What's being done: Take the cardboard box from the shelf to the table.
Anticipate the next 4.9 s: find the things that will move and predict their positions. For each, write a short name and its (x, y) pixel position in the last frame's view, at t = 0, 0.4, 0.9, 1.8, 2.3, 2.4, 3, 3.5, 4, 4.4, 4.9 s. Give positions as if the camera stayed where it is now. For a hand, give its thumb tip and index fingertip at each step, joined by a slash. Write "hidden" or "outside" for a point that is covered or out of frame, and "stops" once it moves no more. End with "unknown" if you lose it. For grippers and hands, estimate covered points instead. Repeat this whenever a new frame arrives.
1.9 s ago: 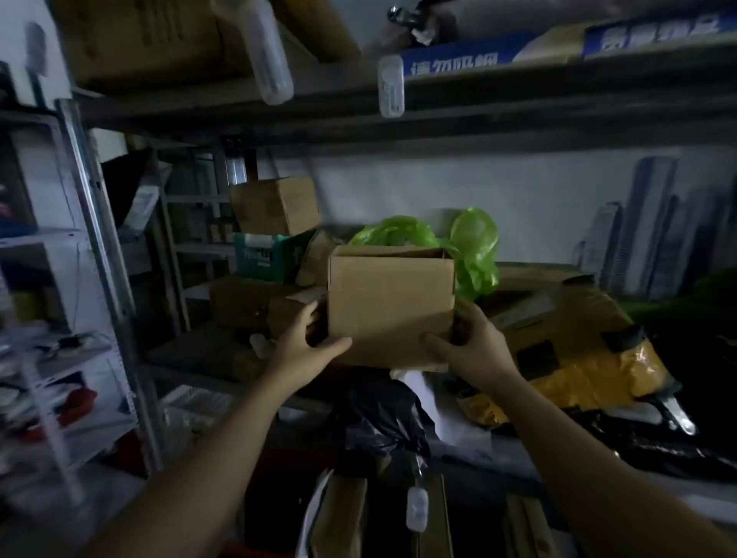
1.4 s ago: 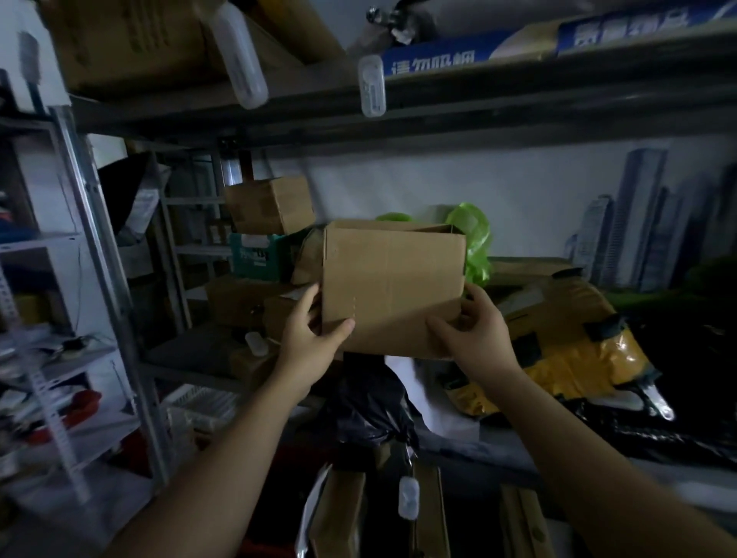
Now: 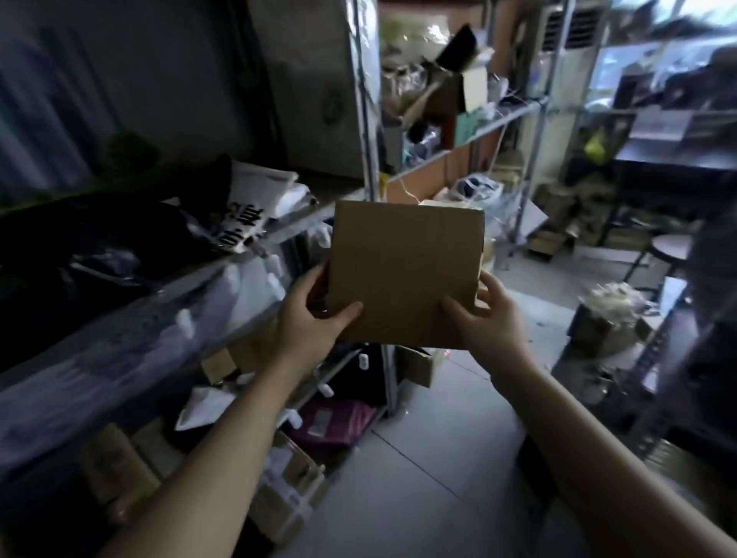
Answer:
small brown cardboard box: (405, 274) (447, 268) (491, 252) (539, 200) (562, 184) (566, 183) (589, 165) (615, 145) (651, 133) (662, 126) (668, 121)
left hand: (360, 300)/(333, 261) (412, 284)/(398, 252) (460, 259)/(454, 234) (516, 206)/(509, 196) (541, 192)/(533, 186) (546, 191)/(537, 185) (571, 170)/(562, 166) (597, 148)/(590, 143) (633, 134)/(626, 128) (645, 127)/(637, 122) (651, 124)/(644, 120)
right hand: (447, 296)/(464, 264) (476, 286)/(490, 268) (508, 270)/(527, 259) (556, 208)/(567, 201) (578, 187)/(591, 182) (583, 184)/(594, 179) (604, 168)/(614, 164) (629, 147)/(640, 147) (665, 138)/(676, 136) (676, 130)/(685, 128) (681, 124)/(689, 122)

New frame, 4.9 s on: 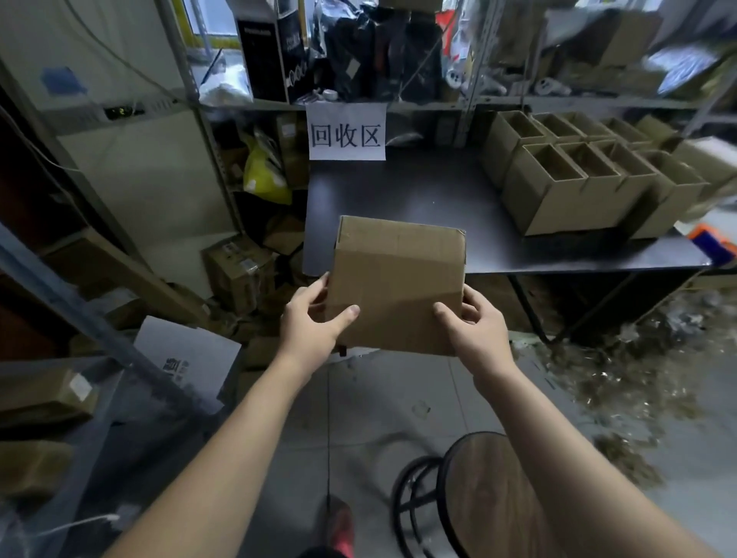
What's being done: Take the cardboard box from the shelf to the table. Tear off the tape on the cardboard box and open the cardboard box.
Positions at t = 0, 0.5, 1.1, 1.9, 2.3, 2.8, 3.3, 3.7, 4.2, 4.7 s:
small brown cardboard box: (397, 285) (409, 229) (424, 193) (430, 191) (431, 186) (426, 186) (431, 181) (430, 161) (438, 154) (438, 153)
strip of clear packing tape: hidden hidden hidden hidden hidden hidden hidden (422, 170) (443, 160) (444, 159)
left hand: (355, 304)/(328, 270) (377, 242)/(360, 220) (399, 211)/(382, 189) (412, 200)/(396, 191) (414, 194)/(399, 192) (405, 198)/(397, 203) (403, 198)/(403, 196) (415, 170)/(405, 167) (434, 164)/(429, 156) (436, 165)/(430, 152)
right hand: (436, 303)/(447, 280) (431, 249)/(455, 231) (447, 212)/(462, 196) (451, 197)/(462, 188) (452, 188)/(457, 181) (443, 197)/(444, 187) (436, 199)/(433, 189) (438, 175)/(436, 167) (453, 166)/(450, 151) (454, 159)/(453, 153)

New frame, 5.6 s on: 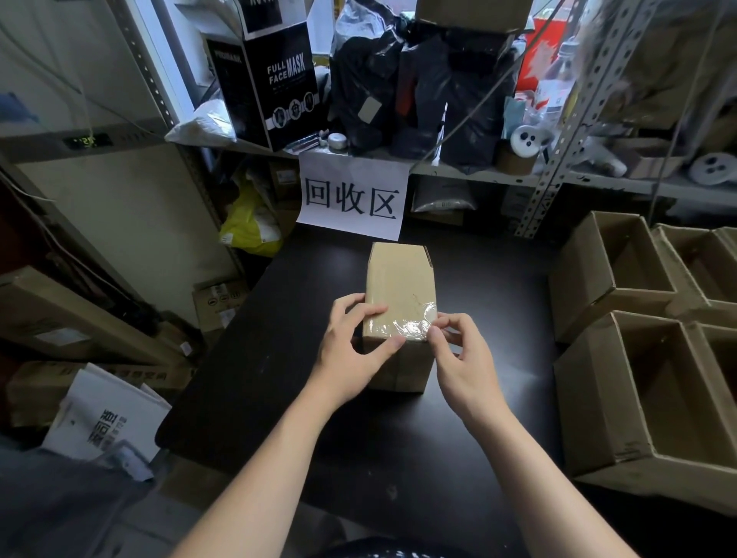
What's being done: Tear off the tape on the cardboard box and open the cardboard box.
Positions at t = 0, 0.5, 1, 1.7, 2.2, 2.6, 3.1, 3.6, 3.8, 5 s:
strip of clear packing tape: (411, 328) (409, 330) (406, 324) (401, 333) (408, 330) (411, 328) (414, 334) (424, 331) (428, 328) (430, 337)
left hand: (399, 339)/(387, 309) (403, 340)/(387, 309) (392, 332)/(386, 300) (407, 349)/(392, 311) (411, 339)/(389, 304) (418, 343)/(397, 306) (415, 349)/(396, 319) (417, 349)/(415, 315) (423, 341)/(419, 309) (413, 348)/(413, 310)
right hand: (431, 328)/(432, 326) (430, 330)/(425, 330) (430, 328)/(422, 316) (422, 320)/(417, 321) (440, 338)/(433, 335) (441, 334)/(444, 319) (447, 336)/(437, 332) (453, 330)/(447, 323) (465, 331)/(454, 330) (449, 342)/(446, 345)

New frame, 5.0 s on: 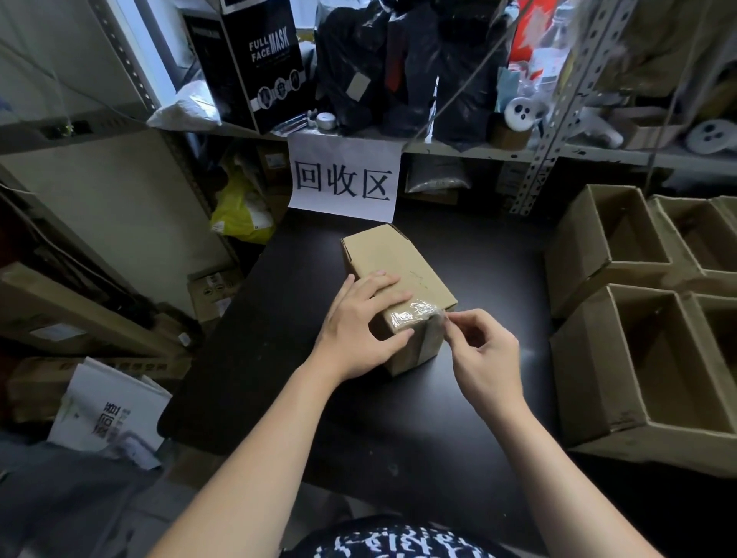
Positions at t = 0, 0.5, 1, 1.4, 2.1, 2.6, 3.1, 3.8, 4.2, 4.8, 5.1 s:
small brown cardboard box: (400, 296) (397, 293) (392, 292) (394, 291) (400, 293) (405, 298) (405, 298) (421, 298) (343, 339) (347, 350) (347, 351)
strip of clear packing tape: (426, 318) (442, 300) (429, 311) (409, 310) (391, 313) (394, 314) (392, 314) (393, 305) (406, 320) (421, 384) (420, 385)
left hand: (409, 329)/(409, 291) (402, 326)/(380, 278) (408, 329)/(367, 277) (380, 325)/(371, 294) (365, 313)/(367, 304) (366, 309)/(370, 305) (361, 301)/(369, 302) (385, 305)/(391, 304) (391, 326)/(380, 302) (405, 388)/(386, 346) (403, 388)/(386, 346)
right hand: (445, 321)/(442, 325) (434, 319)/(438, 305) (425, 317)/(428, 304) (432, 310)/(426, 308) (411, 322)/(409, 318) (413, 323)/(409, 324) (412, 322)/(407, 322) (397, 314)/(398, 314) (416, 322)/(414, 326) (427, 368)/(423, 387) (425, 368)/(419, 373)

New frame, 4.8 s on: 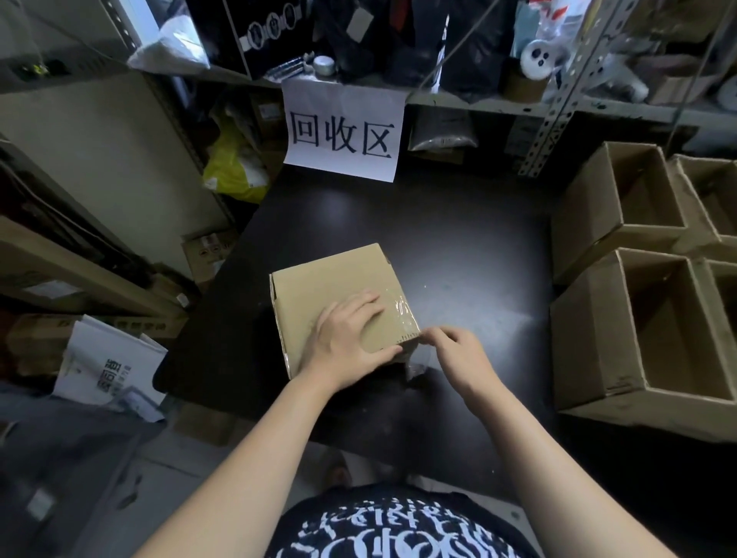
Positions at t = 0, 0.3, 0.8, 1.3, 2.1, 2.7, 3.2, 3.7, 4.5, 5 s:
small brown cardboard box: (342, 311) (342, 311) (343, 307) (348, 308) (353, 308) (349, 309) (350, 309) (342, 298) (356, 284) (346, 287)
strip of clear packing tape: (417, 345) (415, 346) (414, 333) (417, 331) (413, 316) (418, 331) (422, 360) (426, 331) (417, 260) (424, 294)
left hand: (400, 349)/(382, 307) (398, 349)/(382, 308) (393, 347)/(380, 303) (397, 352)/(387, 307) (398, 353)/(389, 309) (399, 351)/(388, 306) (399, 352)/(388, 308) (397, 329)/(380, 288) (381, 286)/(355, 241) (388, 306)/(370, 272)
right hand: (423, 330)/(418, 349) (421, 330)/(415, 335) (426, 327)/(416, 325) (428, 312)/(433, 310) (419, 289)/(433, 274) (428, 326)/(421, 317) (432, 343)/(443, 355) (436, 316)/(440, 331) (439, 241)/(439, 255) (426, 297)/(419, 288)

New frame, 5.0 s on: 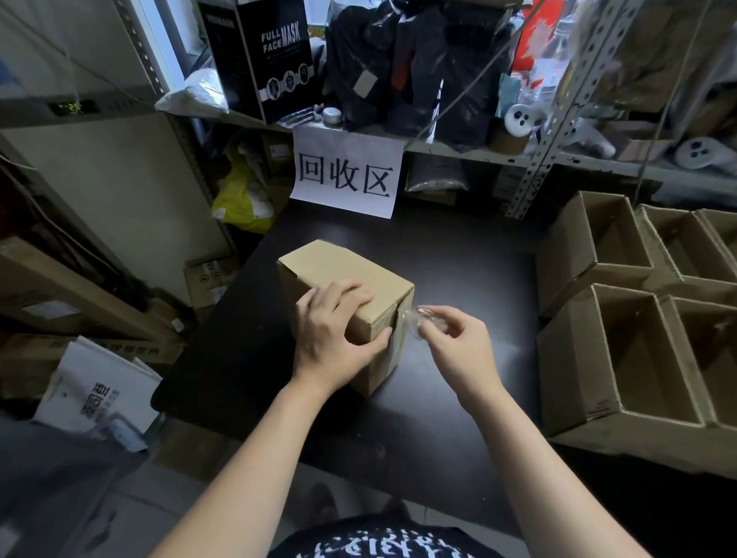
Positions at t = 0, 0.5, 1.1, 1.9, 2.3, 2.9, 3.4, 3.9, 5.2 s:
small brown cardboard box: (348, 311) (329, 309) (351, 299) (377, 317) (378, 313) (378, 310) (376, 309) (377, 278) (366, 281)
strip of clear packing tape: (419, 319) (403, 354) (406, 287) (393, 308) (414, 290) (405, 288) (407, 280) (389, 259) (373, 317)
left hand: (386, 329)/(370, 298) (357, 337)/(341, 307) (322, 297)/(291, 264) (349, 324)/(332, 299) (347, 323)/(329, 300) (350, 322)/(325, 306) (356, 322)/(333, 300) (353, 317)/(341, 284) (334, 294)/(338, 291)
right hand: (421, 321)/(414, 313) (395, 359)/(398, 362) (405, 287)/(411, 284) (387, 303)/(400, 289) (414, 291)/(421, 294) (395, 305)/(402, 296) (394, 291)/(405, 287) (412, 276)/(412, 274) (397, 298)/(391, 291)

